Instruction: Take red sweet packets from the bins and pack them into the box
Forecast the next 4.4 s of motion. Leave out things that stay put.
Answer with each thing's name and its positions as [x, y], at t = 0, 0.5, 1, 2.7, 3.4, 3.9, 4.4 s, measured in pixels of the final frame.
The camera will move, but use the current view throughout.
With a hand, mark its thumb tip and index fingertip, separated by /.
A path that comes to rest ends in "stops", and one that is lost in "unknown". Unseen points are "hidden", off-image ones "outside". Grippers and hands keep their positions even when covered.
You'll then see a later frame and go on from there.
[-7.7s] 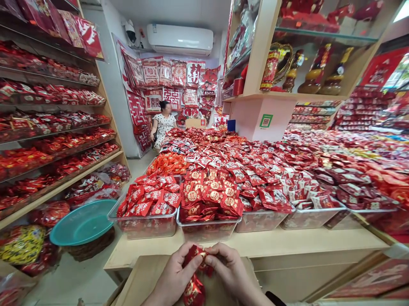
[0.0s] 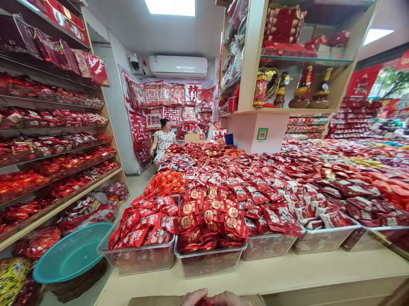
handful of red sweet packets: hidden hidden outside outside outside [199, 299] [201, 299]
red sweet packet with gold emblem: hidden hidden hidden [206, 299] [232, 210] stops

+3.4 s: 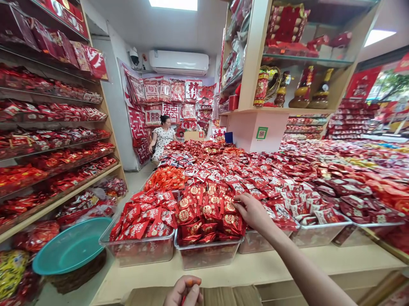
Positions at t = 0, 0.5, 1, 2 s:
right hand: [237, 203]/[233, 201] [210, 295]/[206, 280] [207, 299]/[205, 295] [220, 194]/[218, 188]

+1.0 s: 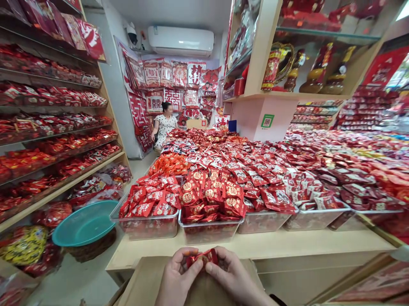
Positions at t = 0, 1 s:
left hand: [202, 261]/[198, 252] [201, 190]/[203, 182]
right hand: [207, 266]/[205, 263] [222, 178]/[219, 172]

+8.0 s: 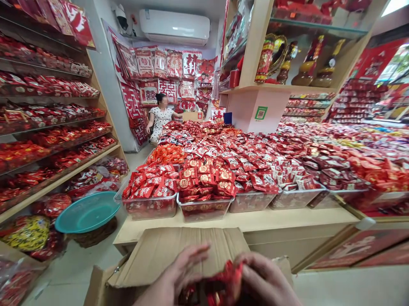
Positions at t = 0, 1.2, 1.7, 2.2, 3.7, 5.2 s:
handful of red sweet packets: hidden [189, 238] [189, 245] [186, 239] [171, 206] [179, 212]
red sweet packet with gold emblem: hidden [219, 174] [205, 176] [206, 175] hidden [209, 177]

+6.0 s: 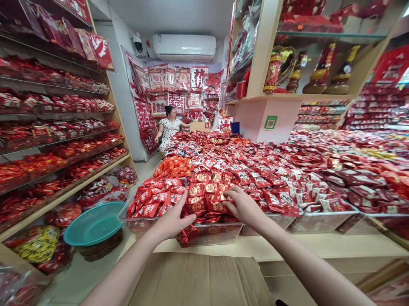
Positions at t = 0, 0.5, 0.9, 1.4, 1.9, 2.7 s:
handful of red sweet packets: [185, 235] [187, 236] [187, 236] [186, 238] [186, 238] [214, 259]
left hand: [196, 214]/[188, 190] [196, 216]/[192, 191] [197, 216]/[196, 193] [195, 217]/[191, 192] [195, 218]/[192, 194] [203, 247]/[209, 240]
right hand: [225, 201]/[222, 197] [225, 202]/[222, 201] [227, 202]/[223, 201] [238, 200]/[232, 196] [236, 193]/[233, 190] [217, 270]/[210, 255]

